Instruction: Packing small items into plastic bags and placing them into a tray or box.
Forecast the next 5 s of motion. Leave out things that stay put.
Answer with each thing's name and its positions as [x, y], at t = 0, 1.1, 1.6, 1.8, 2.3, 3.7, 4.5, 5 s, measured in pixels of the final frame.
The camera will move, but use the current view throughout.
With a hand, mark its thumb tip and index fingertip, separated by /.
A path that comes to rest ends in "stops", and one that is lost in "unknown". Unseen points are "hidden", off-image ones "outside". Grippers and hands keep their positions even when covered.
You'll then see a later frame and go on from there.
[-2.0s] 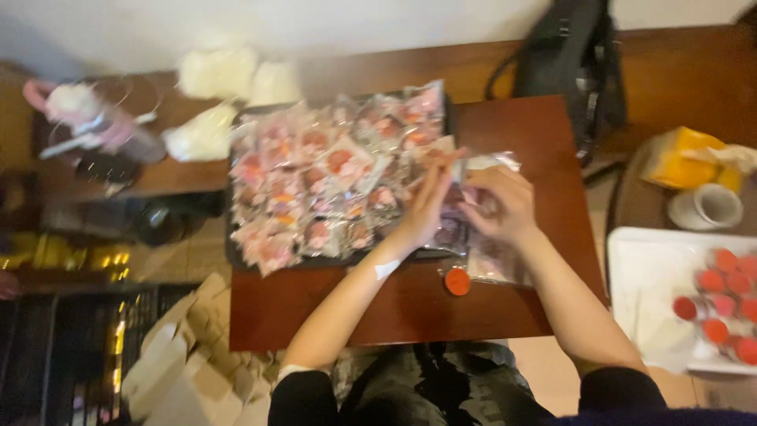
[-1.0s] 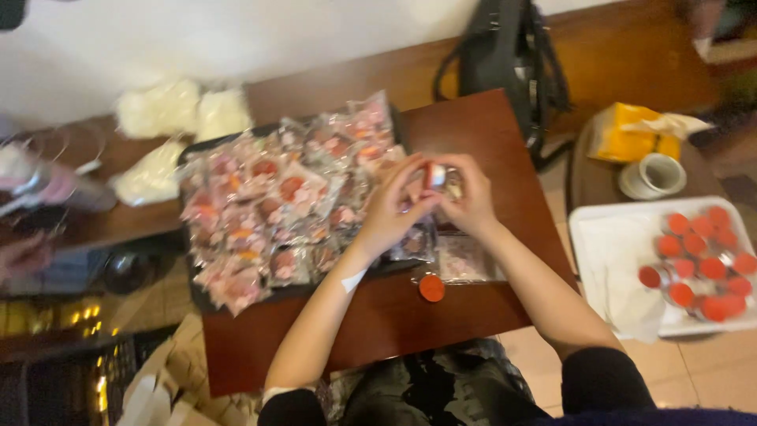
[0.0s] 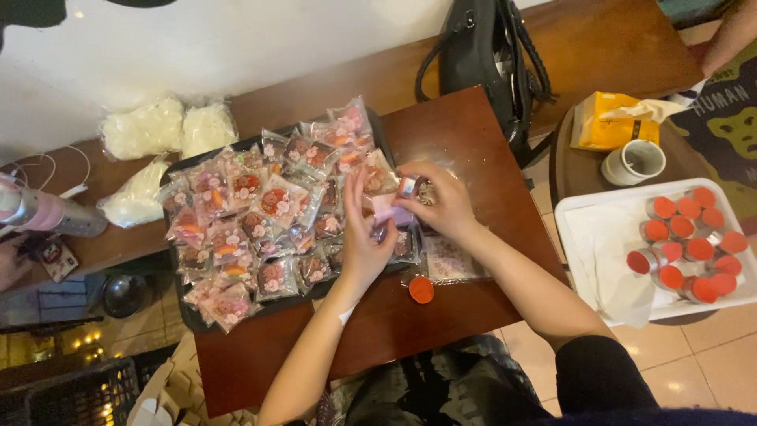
pink floral plastic bag: [390, 209] [396, 223] [385, 211] [385, 214] [390, 224] [389, 221] [384, 225] [382, 221]
left hand: [391, 222]/[348, 169] [390, 218]/[346, 175] [381, 211]/[337, 173] [381, 214]/[355, 177] [388, 219]/[378, 190] [394, 223]/[386, 201] [390, 221]/[382, 199] [391, 221]/[378, 198]
right hand: [395, 201]/[405, 168] [395, 208]/[405, 173] [393, 207]/[406, 173] [392, 208]/[404, 172] [392, 212]/[407, 177] [407, 196]/[410, 183] stops

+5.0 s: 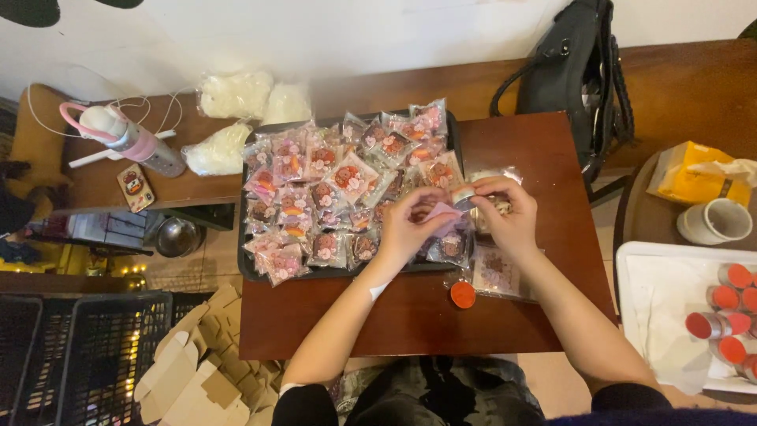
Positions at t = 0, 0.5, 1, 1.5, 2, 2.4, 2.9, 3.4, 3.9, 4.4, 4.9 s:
red tealight candle: [464, 194] [457, 201] [449, 205] [446, 204] hidden hidden hidden hidden hidden hidden hidden
crumpled tissue: [499, 206] [495, 211] [489, 220] [483, 221] [482, 222] [480, 222] [487, 212] [491, 209] [492, 205] [493, 207] [487, 216]
left hand: [452, 219]/[444, 195] [453, 220]/[445, 192] [453, 221]/[452, 195] [450, 219]/[450, 192] [450, 218]/[450, 194] [448, 217]/[448, 192] [448, 214]/[449, 187] [434, 204]/[437, 189] [429, 200]/[433, 184] [431, 200]/[435, 193] [423, 194]/[433, 192]
right hand: [474, 199]/[481, 192] [467, 208]/[476, 199] [459, 217]/[460, 205] [457, 213]/[453, 201] [458, 217]/[453, 206] [450, 224]/[450, 206] [461, 207]/[464, 205] [468, 200]/[468, 195] [468, 197]/[466, 186] [472, 200]/[468, 196] [479, 198]/[468, 199]

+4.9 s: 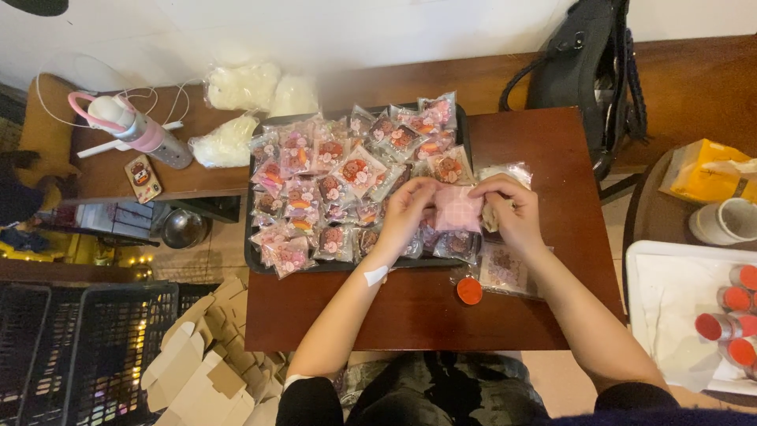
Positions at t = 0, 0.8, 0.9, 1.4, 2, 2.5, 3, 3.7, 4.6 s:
pink floral plastic bag: [458, 208] [458, 204] [459, 204] [439, 216] stops
cream floral plastic bag: hidden hidden hidden hidden hidden hidden [502, 195] [514, 180] [547, 162]
crumpled tissue: [494, 212] [504, 199] [503, 200] [501, 199] [519, 188] hidden hidden hidden hidden
left hand: [430, 188]/[440, 187] [441, 196]/[440, 182] [441, 195]/[441, 181] [396, 169]/[390, 152] [442, 202]/[445, 184] [436, 194]/[439, 181] [438, 193]/[441, 179] [469, 211]/[475, 196] [488, 207]/[487, 213]
right hand: [487, 194]/[476, 194] [477, 192]/[474, 186] [478, 191]/[474, 184] [491, 180]/[487, 176] [498, 176]/[495, 166] [498, 228]/[498, 203] [504, 212]/[512, 206] [519, 173]/[522, 170] [564, 141]/[567, 141]

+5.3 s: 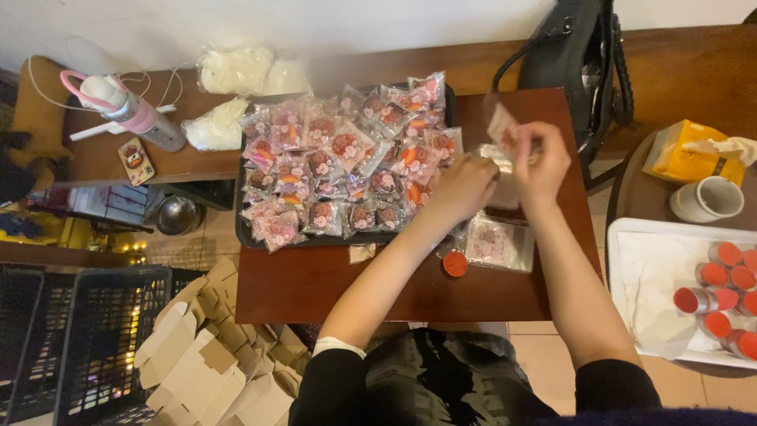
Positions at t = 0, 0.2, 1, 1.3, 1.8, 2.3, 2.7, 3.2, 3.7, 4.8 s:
red tealight candle: [455, 264] [455, 264] [455, 264] [447, 269] [419, 171] [413, 189] [417, 174] [409, 168] [412, 175] [426, 174]
cream floral plastic bag: [504, 128] [459, 146] [404, 177] [391, 175] [394, 177] [397, 192] [402, 170] [399, 178] [401, 178] [403, 191]
crumpled tissue: hidden hidden hidden hidden hidden [442, 201] [442, 177] [424, 187] [429, 206] [452, 178]
left hand: [491, 187]/[489, 178] [468, 160]/[473, 161] [402, 185]/[406, 179] [392, 172]/[397, 173] [399, 185]/[407, 174] [415, 201]/[417, 186] [416, 185]/[415, 168] [420, 194]/[417, 179] [413, 192]/[420, 177] [407, 184]/[382, 147]
right hand: [526, 128]/[524, 131] [476, 159]/[480, 158] [443, 291]/[462, 248] [443, 280]/[441, 249] [411, 185]/[410, 154] [418, 204]/[411, 179] [437, 187]/[451, 164] [414, 199]/[412, 155] [423, 189]/[414, 178] [427, 188]/[436, 161]

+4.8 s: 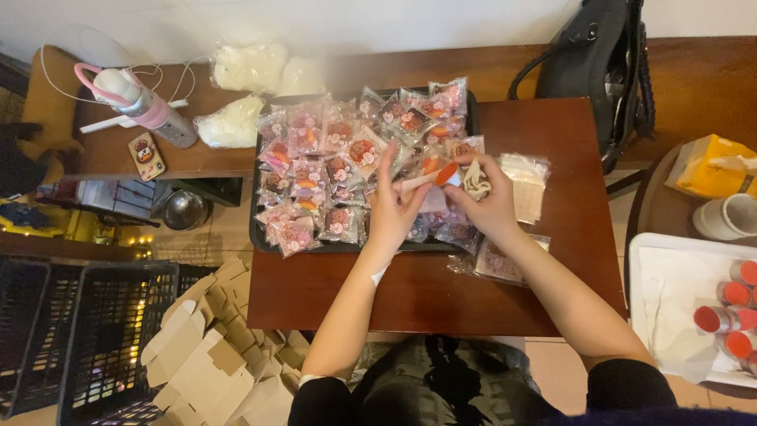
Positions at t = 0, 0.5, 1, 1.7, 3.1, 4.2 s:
crumpled tissue: [475, 180] [479, 181] [473, 182] [475, 182] [475, 196] [474, 185]
left hand: [429, 185]/[404, 146] [441, 196]/[430, 166] [444, 200]/[427, 169] [440, 200]/[419, 163] [447, 203]/[422, 159] [426, 188]/[412, 162]
right hand: [449, 190]/[459, 163] [448, 188]/[470, 165] [439, 193]/[462, 167] [440, 194]/[460, 169] [441, 196]/[450, 181] [448, 188]/[457, 172]

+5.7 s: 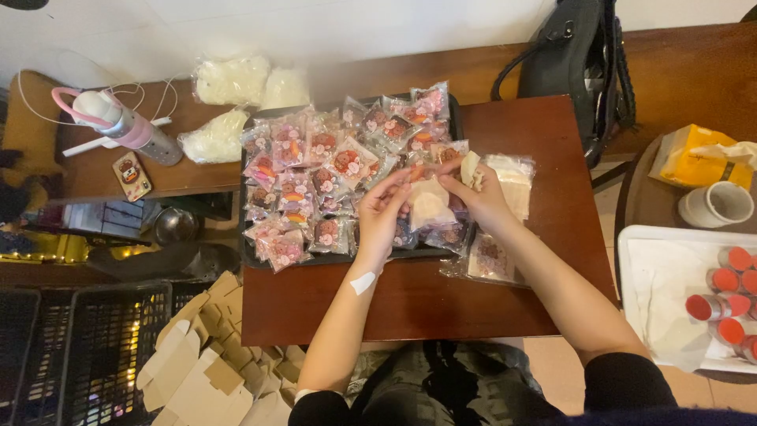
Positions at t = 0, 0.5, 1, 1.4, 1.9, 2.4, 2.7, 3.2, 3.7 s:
cream floral plastic bag: [429, 202] [431, 201] [431, 193] [428, 193] [429, 188] [429, 193] [427, 192] [421, 178] [433, 167]
crumpled tissue: [472, 172] [476, 171] [481, 167] [471, 172] [477, 167] [475, 168] [474, 167] [484, 160] [469, 160]
left hand: [409, 188]/[410, 176] [408, 192]/[411, 183] [406, 189]/[411, 183] [412, 192]/[414, 182] [414, 195]/[399, 163] [415, 195]/[415, 180] [415, 196]/[413, 181] [394, 186]/[387, 176] [428, 204]/[439, 183]
right hand: [444, 179]/[444, 173] [446, 178]/[441, 174] [453, 173]/[444, 175] [437, 184]/[441, 171] [441, 180]/[446, 148] [442, 181]/[447, 177] [443, 182]/[449, 176] [456, 161]/[455, 160] [476, 150]/[464, 154]

